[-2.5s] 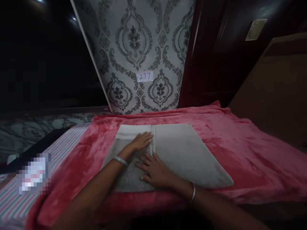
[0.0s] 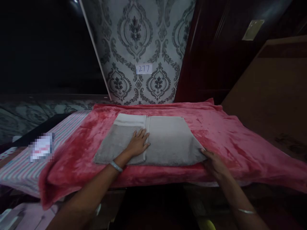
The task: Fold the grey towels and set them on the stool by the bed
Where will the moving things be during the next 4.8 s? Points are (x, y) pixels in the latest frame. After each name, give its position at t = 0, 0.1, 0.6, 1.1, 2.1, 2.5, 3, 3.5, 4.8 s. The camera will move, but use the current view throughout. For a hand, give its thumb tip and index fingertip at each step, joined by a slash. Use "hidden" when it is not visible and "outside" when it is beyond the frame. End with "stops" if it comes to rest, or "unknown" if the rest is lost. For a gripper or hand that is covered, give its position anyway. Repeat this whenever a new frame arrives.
grey towel with light stripes: (151, 141) (151, 141) (150, 141) (134, 137) (135, 138) (136, 140) (137, 137) (135, 138) (131, 141)
left hand: (149, 144)/(149, 134) (148, 144)/(149, 137) (150, 152)/(146, 141) (127, 129)/(130, 130) (129, 129)/(130, 123) (134, 122)/(137, 117) (133, 125)/(136, 119) (139, 140)/(142, 131) (120, 166)/(127, 157)
right hand: (198, 150)/(195, 147) (197, 151)/(194, 148) (193, 146)/(192, 145) (130, 141)/(128, 142) (137, 162)/(131, 156) (139, 157)/(132, 156) (140, 162)/(135, 161) (135, 164)/(130, 155) (148, 156)/(146, 147)

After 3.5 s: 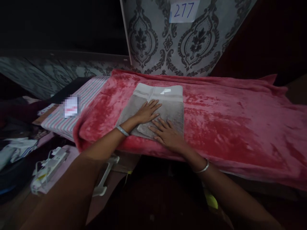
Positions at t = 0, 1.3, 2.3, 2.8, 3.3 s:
grey towel with light stripes: (154, 112) (150, 114) (151, 112) (154, 117) (179, 122)
left hand: (158, 114)/(162, 105) (138, 136)/(145, 129) (143, 133)/(152, 125) (147, 132)/(156, 128) (156, 112)/(160, 115)
right hand: (153, 137)/(148, 128) (168, 132)/(166, 123) (177, 132)/(175, 125) (190, 132)/(183, 124) (191, 140)/(189, 131)

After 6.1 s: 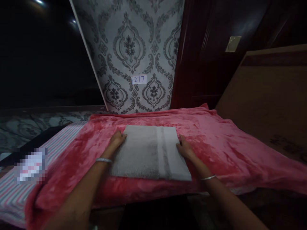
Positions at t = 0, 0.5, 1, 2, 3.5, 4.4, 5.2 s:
grey towel with light stripes: (150, 152) (149, 150) (151, 151) (151, 151) (148, 152) (151, 144) (159, 154)
left hand: (126, 134)/(123, 133) (141, 134)/(137, 129) (141, 133)/(137, 128) (140, 154)/(139, 143) unknown
right hand: (177, 142)/(178, 133) (154, 136)/(157, 131) (166, 137)/(168, 131) (178, 163)/(178, 153) (174, 140)/(173, 140) (175, 128)/(173, 125) (173, 127)/(175, 128)

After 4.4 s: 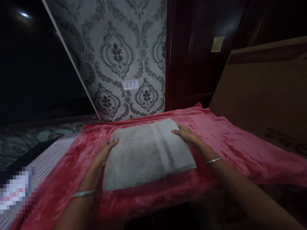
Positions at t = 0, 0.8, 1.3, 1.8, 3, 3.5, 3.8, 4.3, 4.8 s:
grey towel with light stripes: (146, 153) (157, 161) (159, 162) (161, 163) (160, 160) (160, 159) (159, 158) (161, 159) (161, 159)
left hand: (120, 141)/(119, 139) (134, 156)/(134, 156) (131, 154)/(129, 153) (155, 157)/(149, 144) (150, 132)/(148, 133) (142, 137)/(139, 139) (139, 139)/(137, 142) (125, 146)/(124, 147) (142, 165)/(142, 163)
right hand: (170, 132)/(169, 129) (170, 131)/(172, 132) (170, 130)/(172, 130) (154, 136)/(154, 130) (165, 162)/(164, 148) (165, 162)/(164, 150) (173, 168)/(171, 156) (191, 169)/(190, 167) (171, 177)/(167, 172)

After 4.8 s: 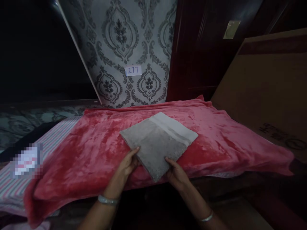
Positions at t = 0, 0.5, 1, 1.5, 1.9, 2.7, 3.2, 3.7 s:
grey towel with light stripes: (158, 142) (160, 146) (159, 147) (139, 155) (140, 155) (143, 143) (146, 148) (142, 143)
left hand: (140, 147)/(140, 145) (145, 153)/(144, 150) (142, 151)/(139, 147) (112, 153)/(113, 153) (115, 151)/(114, 151) (129, 115)/(126, 114) (132, 119)/(128, 121) (141, 118)/(140, 115)
right hand: (165, 157)/(163, 154) (175, 156)/(168, 154) (184, 154)/(173, 153) (176, 139)/(175, 138) (162, 131)/(162, 131) (174, 144)/(174, 142) (166, 150)/(167, 148) (158, 154)/(156, 155)

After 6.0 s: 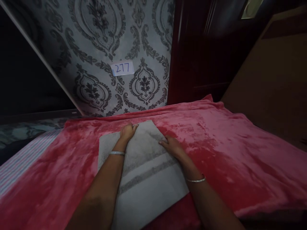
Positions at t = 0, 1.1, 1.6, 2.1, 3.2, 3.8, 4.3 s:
left hand: (137, 125)/(132, 128) (133, 125)/(133, 127) (129, 128)/(126, 132) (125, 128)/(122, 132) (135, 126)/(131, 131) stops
right hand: (159, 142)/(160, 138) (141, 134)/(142, 127) (143, 135)/(145, 128) (144, 135)/(145, 128) (143, 137)/(144, 128) (153, 130)/(155, 125) (154, 130)/(157, 130)

